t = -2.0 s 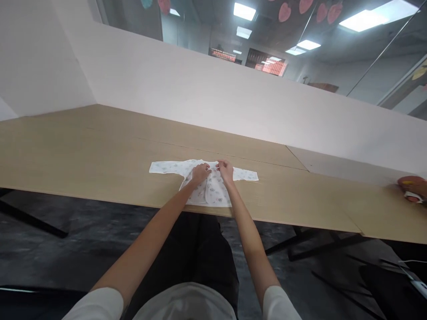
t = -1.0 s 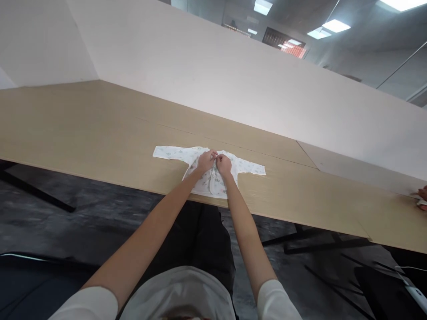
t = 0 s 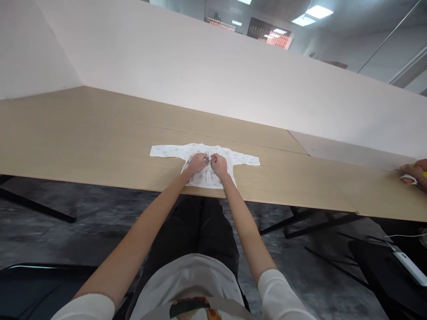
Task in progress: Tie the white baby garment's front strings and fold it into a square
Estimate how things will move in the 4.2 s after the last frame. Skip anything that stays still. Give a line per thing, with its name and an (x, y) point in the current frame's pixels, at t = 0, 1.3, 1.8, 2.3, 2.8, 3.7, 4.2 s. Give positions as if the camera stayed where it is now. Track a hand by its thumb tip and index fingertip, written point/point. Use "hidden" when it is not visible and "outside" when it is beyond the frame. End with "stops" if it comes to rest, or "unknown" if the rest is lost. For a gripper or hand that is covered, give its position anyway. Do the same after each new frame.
left hand: (208, 161)/(209, 161) (209, 163)/(209, 165) (209, 168)/(208, 170) (207, 168)/(209, 169) (209, 169)/(210, 168) (208, 166)/(209, 161) (209, 153)/(210, 154)
right hand: (214, 160)/(210, 158) (217, 158)/(216, 154) (213, 168)/(211, 164) (213, 170)/(213, 165) (213, 167)/(213, 161) (213, 155)/(211, 154) (216, 155)/(212, 153)

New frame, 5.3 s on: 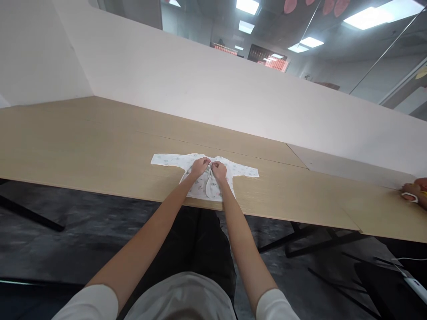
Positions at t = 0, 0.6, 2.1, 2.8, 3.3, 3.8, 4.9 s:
left hand: (208, 162)/(211, 163) (208, 164)/(211, 165) (210, 171)/(210, 170) (208, 168)/(210, 167) (209, 167)/(209, 169) (205, 170)/(206, 172) (208, 178)/(209, 178)
right hand: (214, 165)/(211, 166) (212, 166)/(211, 167) (212, 169)/(211, 173) (215, 169)/(212, 164) (213, 170)/(211, 167) (212, 171)/(208, 172) (214, 180)/(210, 174)

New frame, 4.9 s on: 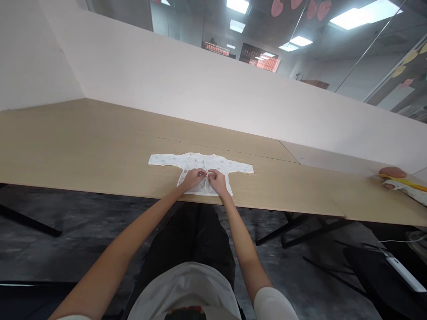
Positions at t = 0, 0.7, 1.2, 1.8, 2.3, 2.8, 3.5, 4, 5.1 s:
white patterned baby shirt: (204, 174) (204, 175) (205, 174) (204, 175) (204, 174) (205, 175) (203, 175) (208, 134) (204, 173)
left hand: (205, 175)/(206, 175) (208, 175)/(207, 174) (206, 175)/(206, 175) (204, 176)/(206, 175) (204, 179)/(208, 174) (207, 182)/(210, 174) (178, 158)/(175, 156) (172, 118)/(165, 119) (150, 173)/(152, 170)
right hand: (211, 177)/(207, 172) (209, 178)/(205, 172) (211, 178)/(206, 174) (209, 177)/(207, 178) (209, 177)/(206, 178) (209, 186)/(208, 180) unknown

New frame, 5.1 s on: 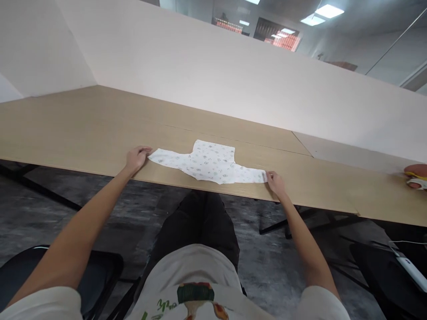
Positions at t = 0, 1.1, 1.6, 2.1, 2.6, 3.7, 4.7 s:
left hand: (160, 160)/(162, 157) (159, 155)/(158, 150) (217, 164)/(218, 158) (211, 174)/(212, 169) (208, 173)/(208, 175) (215, 166)/(216, 163) (212, 168)/(214, 163)
right hand: (269, 175)/(267, 175) (195, 180)/(194, 172) (218, 185)/(214, 180) (230, 158)/(227, 158) (229, 161)/(227, 163) (231, 161)/(229, 163) (227, 167)/(224, 165)

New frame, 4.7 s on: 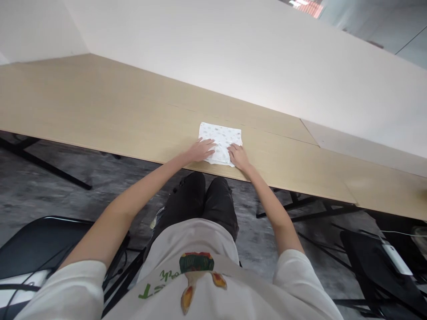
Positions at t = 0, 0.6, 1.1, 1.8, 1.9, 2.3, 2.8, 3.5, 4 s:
left hand: (214, 150)/(217, 146) (212, 140)/(215, 139) (199, 154)/(203, 155) (199, 130)/(200, 130) (198, 132)/(199, 133) (200, 136)/(198, 135) (199, 136)/(199, 134) (198, 137)/(199, 136) (191, 127)/(196, 130)
right hand: (230, 151)/(227, 149) (232, 145)/(229, 143) (244, 164)/(237, 162) (244, 140)/(241, 139) (241, 142)/(238, 141) (239, 144)/(237, 143) stops

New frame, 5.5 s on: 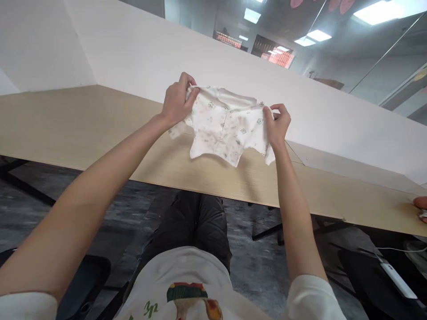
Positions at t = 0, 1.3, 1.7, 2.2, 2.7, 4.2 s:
white patterned baby shirt: (222, 125) (210, 172) stops
left hand: (198, 90)/(194, 87) (167, 149)/(165, 147) (180, 144)/(181, 143) (212, 158)/(211, 160) (212, 158)/(212, 161) (214, 166)/(213, 167)
right hand: (266, 108)/(264, 113) (260, 168)/(257, 166) (251, 163)/(247, 158) (216, 160)/(212, 159) (218, 161)/(214, 159) (218, 167)/(216, 163)

